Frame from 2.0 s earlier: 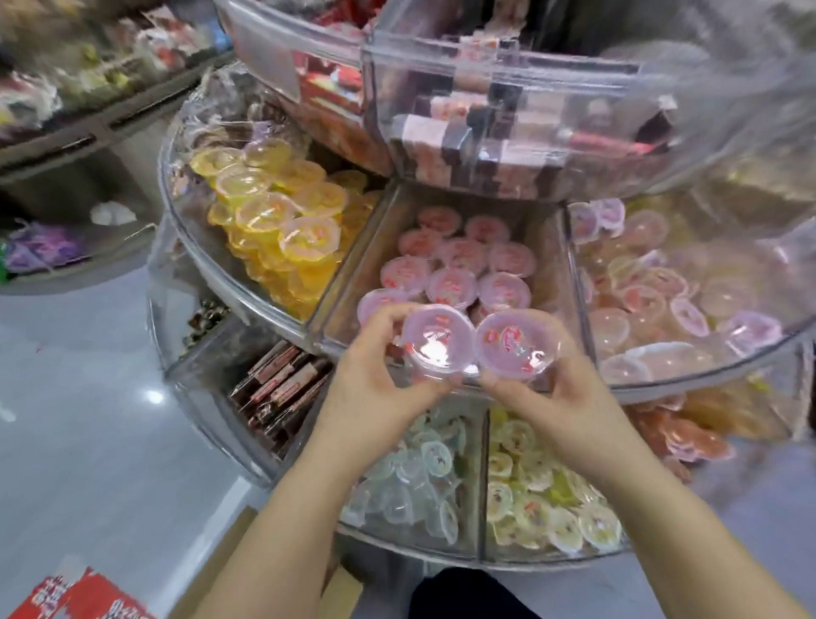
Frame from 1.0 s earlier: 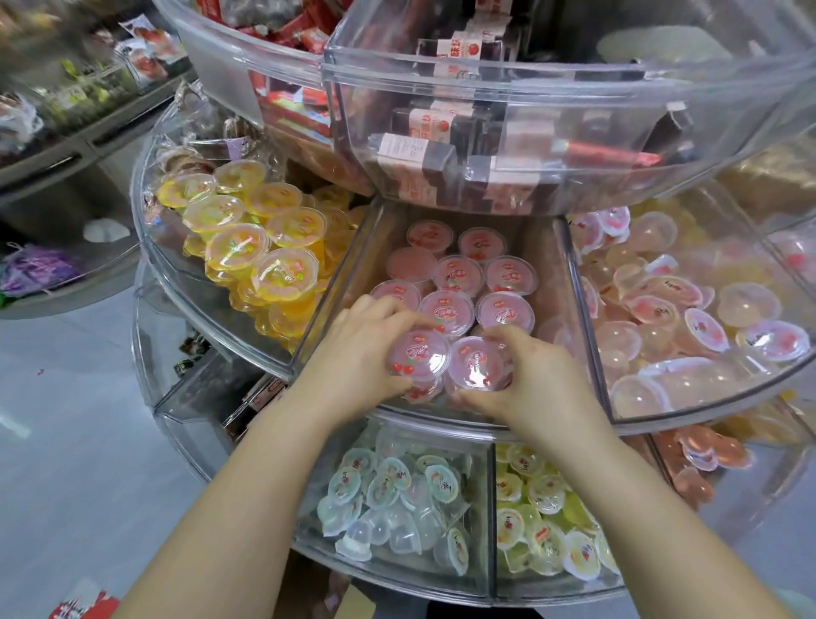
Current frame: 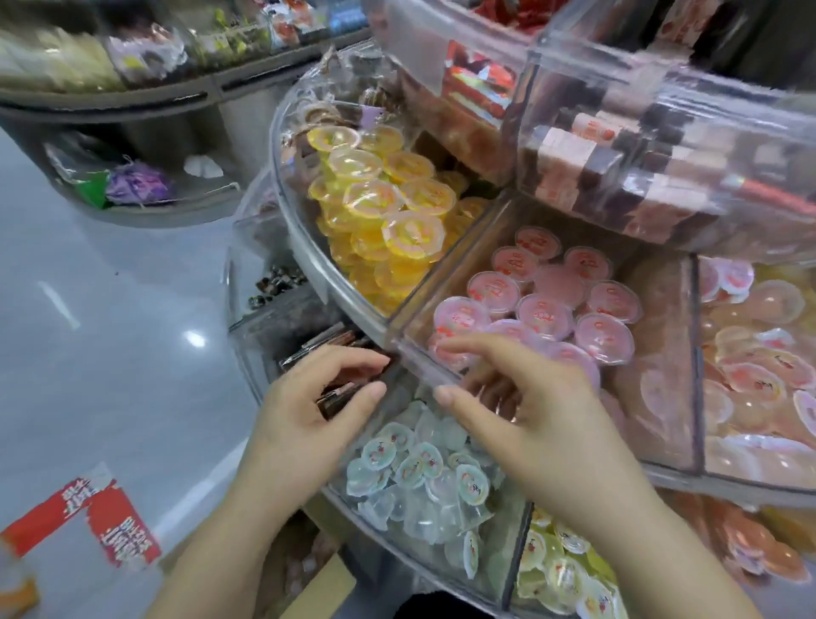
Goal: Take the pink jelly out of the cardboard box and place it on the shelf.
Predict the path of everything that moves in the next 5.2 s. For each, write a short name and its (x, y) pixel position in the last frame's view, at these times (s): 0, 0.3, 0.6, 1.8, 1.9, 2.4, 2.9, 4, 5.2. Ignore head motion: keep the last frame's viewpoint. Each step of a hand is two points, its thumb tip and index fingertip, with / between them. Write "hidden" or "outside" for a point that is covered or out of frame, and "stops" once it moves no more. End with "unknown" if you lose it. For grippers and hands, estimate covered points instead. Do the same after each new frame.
pink jelly cup: hidden hidden hidden (209, 594) (176, 600) (154, 517) (522, 431) (529, 297) (528, 257)
pink jelly cup: hidden hidden hidden (253, 562) (234, 560) (253, 541) (678, 486) (644, 395) (639, 396)
left hand: (388, 386)/(394, 360) (140, 561)/(136, 552) outside/(214, 614) (217, 595)/(214, 578) (194, 603)/(187, 586) (212, 534)/(162, 482) (555, 478)/(539, 403) (552, 330)/(533, 259) (484, 316)/(502, 242)
right hand: (432, 396)/(427, 352) (178, 564)/(174, 542) (276, 599)/(281, 594) (246, 552)/(241, 568) (236, 541)/(220, 558) (215, 581)/(219, 520) (617, 504)/(651, 443) (618, 421)/(626, 331) (562, 350)/(561, 316)

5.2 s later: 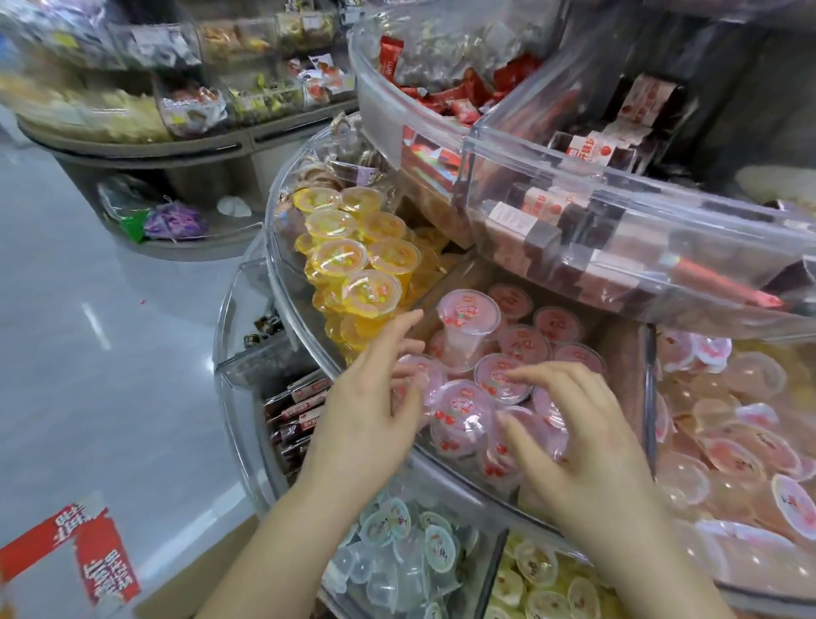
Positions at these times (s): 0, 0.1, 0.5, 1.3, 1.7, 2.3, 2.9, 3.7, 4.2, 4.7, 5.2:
pink jelly cup: hidden hidden hidden hidden outside outside (327, 453) (523, 347) (522, 341) (515, 344) (515, 344)
pink jelly cup: hidden hidden hidden hidden (256, 618) (83, 582) (431, 511) (584, 374) (579, 366) stops
left hand: (423, 378)/(434, 310) (355, 418)/(359, 377) outside outside outside (33, 605)/outside (363, 502)/(350, 389) (531, 379)/(535, 308) (523, 369)/(530, 303) (437, 353)/(442, 313) outside
right hand: (490, 419)/(492, 383) (399, 429)/(399, 400) (161, 610)/(157, 590) outside outside/(249, 612) (84, 581)/(92, 521) (376, 528)/(415, 421) (560, 392)/(590, 320) (558, 386)/(589, 317) (511, 372)/(535, 313) outside

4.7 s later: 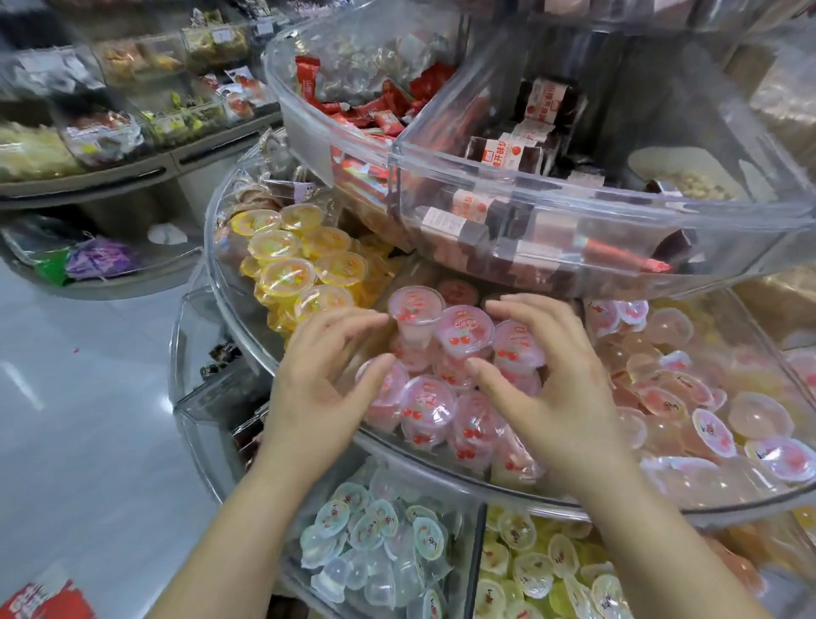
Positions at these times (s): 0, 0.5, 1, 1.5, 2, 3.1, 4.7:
pink jelly cup: hidden hidden hidden hidden outside (370, 387) hidden
pink jelly cup: hidden hidden hidden hidden outside (466, 437) hidden
left hand: (393, 355)/(392, 317) outside outside (280, 613)/(274, 593) outside (396, 417)/(380, 328) outside/(163, 611)
right hand: (461, 361)/(474, 305) outside outside (291, 618)/(287, 612) outside (431, 462)/(465, 407) outside

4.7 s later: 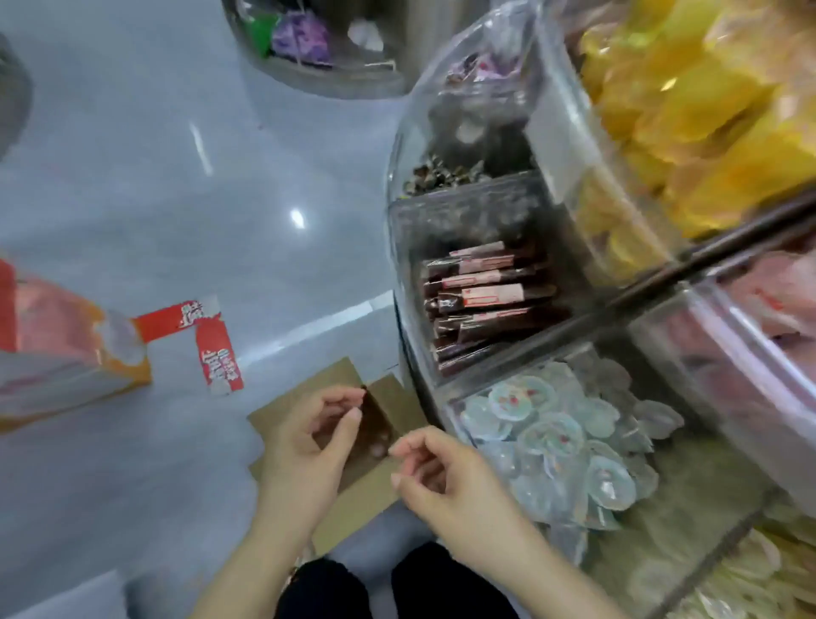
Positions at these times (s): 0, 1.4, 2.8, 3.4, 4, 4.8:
pink jelly cup: hidden (370, 449) outside outside outside outside
left hand: (357, 413)/(368, 402) (363, 441)/(369, 445) outside outside outside outside
right hand: (390, 481)/(385, 467) (376, 427)/(363, 408) outside outside outside outside

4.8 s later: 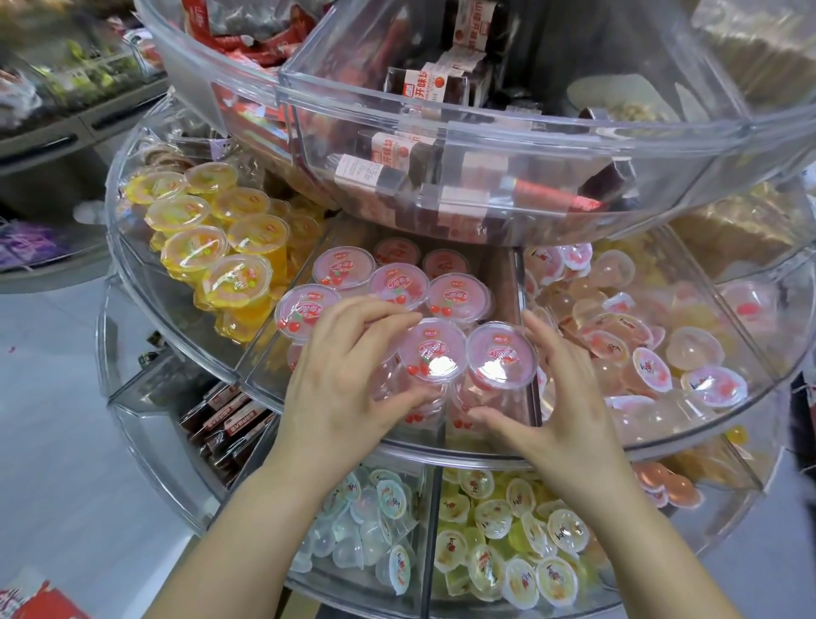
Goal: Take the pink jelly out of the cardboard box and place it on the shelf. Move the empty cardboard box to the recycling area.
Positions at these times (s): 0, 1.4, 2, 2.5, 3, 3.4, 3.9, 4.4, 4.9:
open brown cardboard box: hidden (260, 595) outside outside outside (14, 169) (135, 91) (237, 50) (319, 21)
left hand: (434, 390)/(409, 320) outside outside outside outside outside (55, 69)/(65, 44) (186, 24)/(194, 12) (280, 1)/outside
right hand: (468, 418)/(512, 313) (285, 553)/(280, 535) (15, 604)/outside outside outside (33, 151)/(42, 144) (154, 77)/(164, 75) (248, 32)/(260, 36) (335, 4)/(340, 6)

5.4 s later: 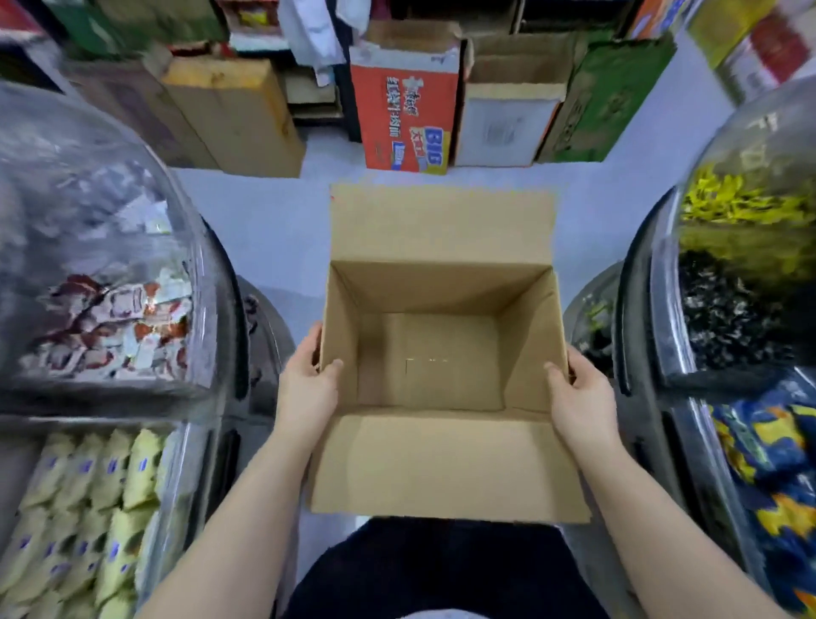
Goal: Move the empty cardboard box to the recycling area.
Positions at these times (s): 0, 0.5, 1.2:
open brown cardboard box: (445, 351) (475, 130) (436, 157)
left hand: (335, 360)/(326, 316) (403, 146)/(402, 116) (401, 162)/(402, 147)
right hand: (551, 362)/(537, 339) (543, 132)/(535, 121) (477, 159)/(468, 152)

